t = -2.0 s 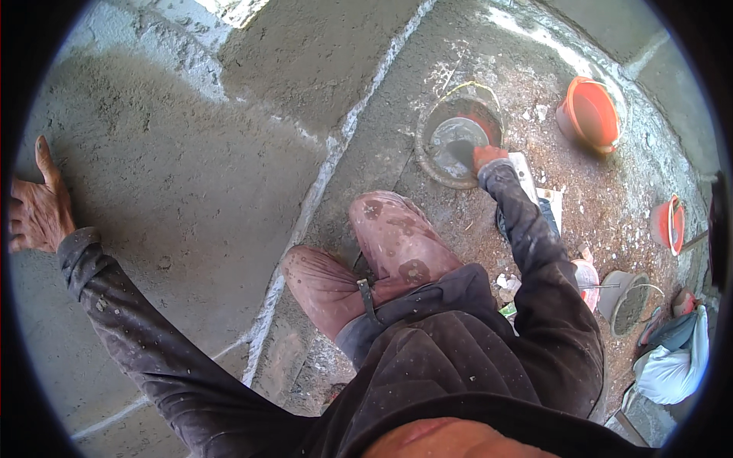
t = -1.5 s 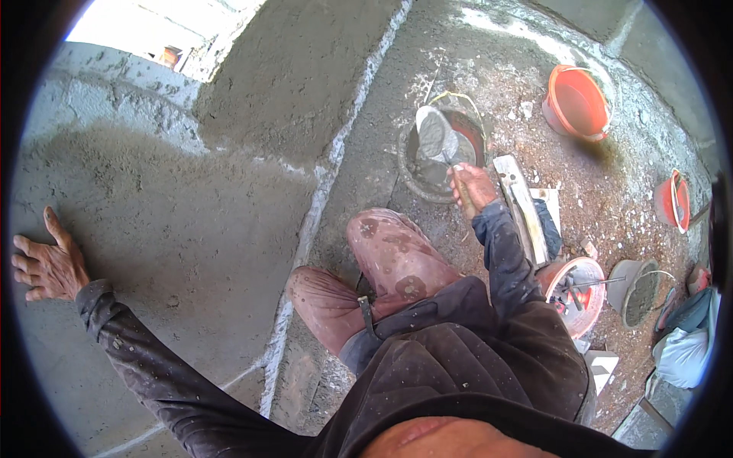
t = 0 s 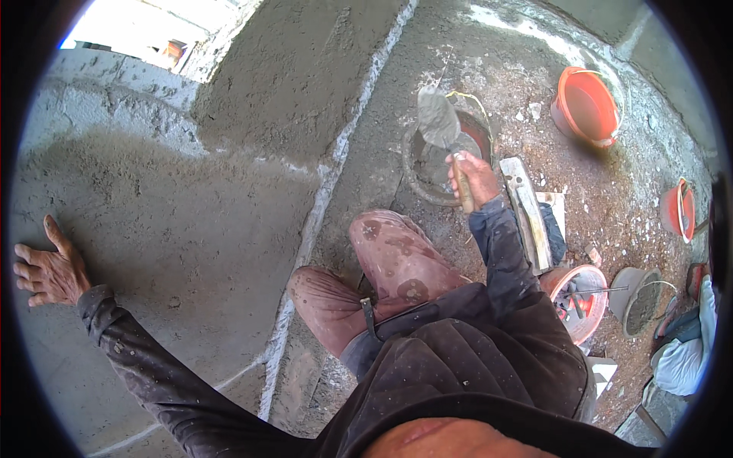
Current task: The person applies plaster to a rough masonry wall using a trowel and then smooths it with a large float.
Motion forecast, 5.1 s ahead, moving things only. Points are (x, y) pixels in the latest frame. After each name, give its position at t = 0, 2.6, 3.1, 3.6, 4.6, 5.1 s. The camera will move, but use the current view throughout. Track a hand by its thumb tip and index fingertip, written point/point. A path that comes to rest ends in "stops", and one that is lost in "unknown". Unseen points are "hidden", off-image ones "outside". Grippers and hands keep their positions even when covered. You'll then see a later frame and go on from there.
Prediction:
steel trowel with wooden handle: (444, 135) (246, 249) (446, 169) (396, 129) (420, 161) (453, 176)
right hand: (465, 160)/(458, 162) (289, 263)/(284, 251) (463, 177)/(467, 171) (434, 167)/(417, 166) (431, 199)/(435, 183) (411, 278)/(414, 234)

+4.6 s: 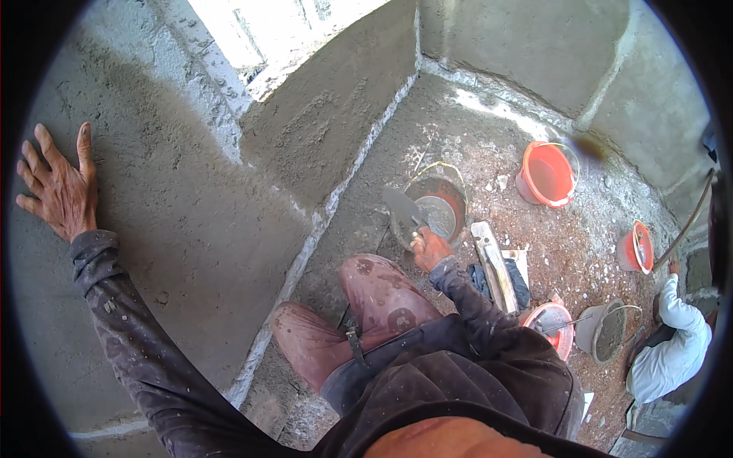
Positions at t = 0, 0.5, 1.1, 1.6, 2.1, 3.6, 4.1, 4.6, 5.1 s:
steel trowel with wooden handle: (408, 215) (433, 233) stops
right hand: (415, 246)/(419, 235) (396, 314)/(401, 274) (422, 363)/(436, 312) (529, 342)/(517, 315) (503, 287)/(495, 280) outside outside outside unknown

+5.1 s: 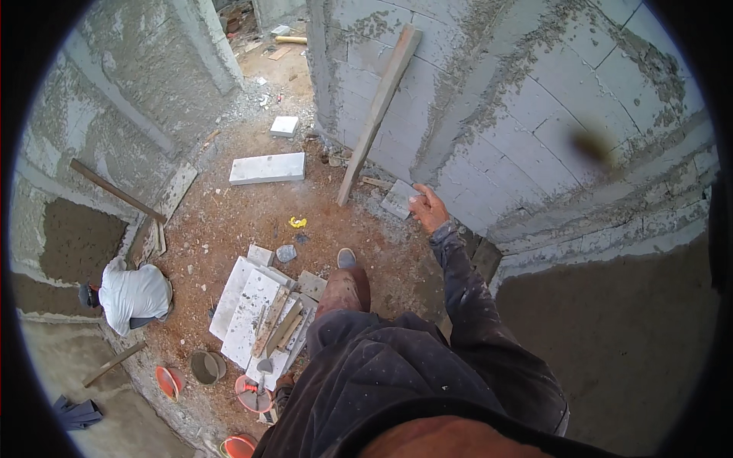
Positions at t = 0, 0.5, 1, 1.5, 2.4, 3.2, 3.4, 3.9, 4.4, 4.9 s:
long wooden screed board: (379, 112) (379, 112) (372, 110) (288, 324) outside outside outside outside (344, 453) outside
left hand: (296, 368)/(294, 368) (292, 289)/(293, 293) (336, 344)/(334, 350) (303, 285)/(249, 358) outside outside outside unknown
right hand: (411, 198)/(415, 185) (423, 76)/(440, 77) (373, 64)/(384, 56) (291, 260)/(243, 248) outside outside/(351, 454) outside/(341, 457) outside outside outside

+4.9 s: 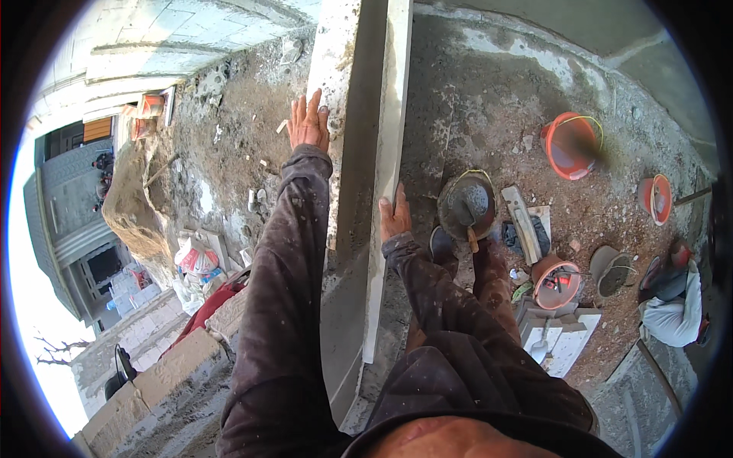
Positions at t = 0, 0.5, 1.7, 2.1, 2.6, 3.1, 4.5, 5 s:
long wooden screed board: (388, 166) (358, 154) (381, 116) (373, 127) (381, 131) (385, 121) (390, 126) (391, 117)
right hand: (381, 199)/(401, 183) (353, 194)/(372, 177) (374, 123)/(395, 115) (365, 151)/(387, 137) (373, 154)/(393, 134) (380, 144)/(396, 123) (384, 137)/(400, 121) (386, 116)/(402, 103)

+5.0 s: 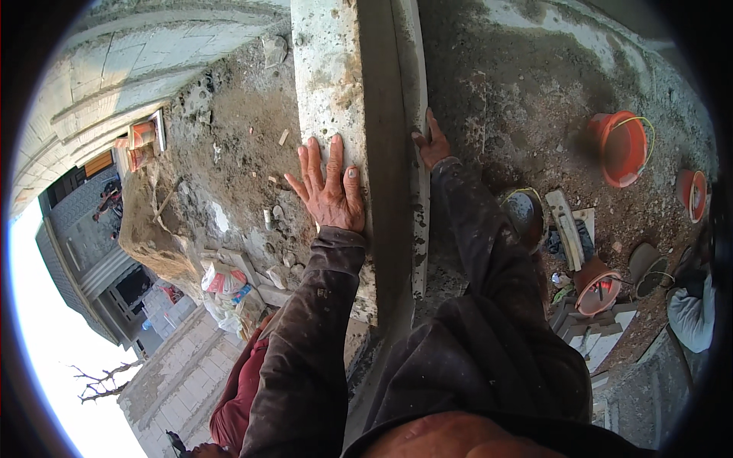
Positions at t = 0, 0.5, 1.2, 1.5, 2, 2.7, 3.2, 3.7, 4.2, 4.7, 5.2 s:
long wooden screed board: (418, 132) (417, 127) (417, 131) (412, 129) (384, 141) (420, 135) (421, 139) (394, 141) (413, 197) (396, 213) (412, 248)
right hand: (412, 131)/(429, 109) (412, 130)/(428, 113) (411, 116)/(427, 99) (405, 136)/(422, 114) (391, 223)/(411, 186) (414, 124)/(428, 109) (417, 121)/(430, 109) (394, 154)/(410, 127) (409, 219)/(425, 204) (396, 206)/(416, 184) (405, 273)/(416, 260)

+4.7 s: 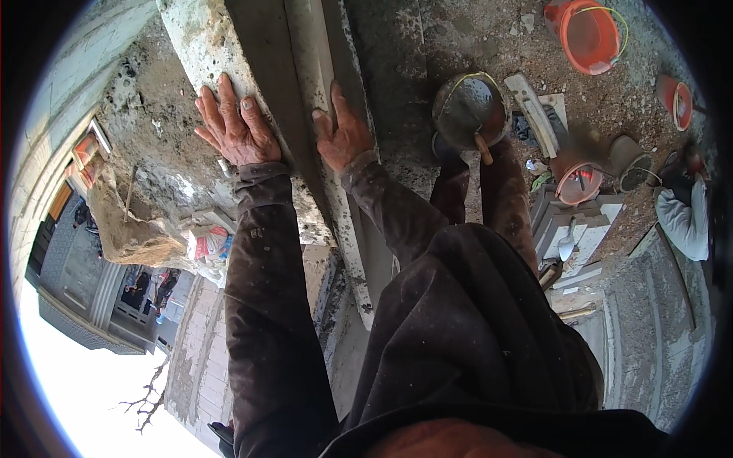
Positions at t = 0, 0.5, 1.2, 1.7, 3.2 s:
long wooden screed board: (325, 126) (362, 155) (361, 148) (346, 188) (368, 128)
right hand: (322, 119)/(341, 90) (359, 183)/(371, 166) (352, 154)/(369, 130) (352, 227)/(366, 198) (366, 140)/(377, 125)

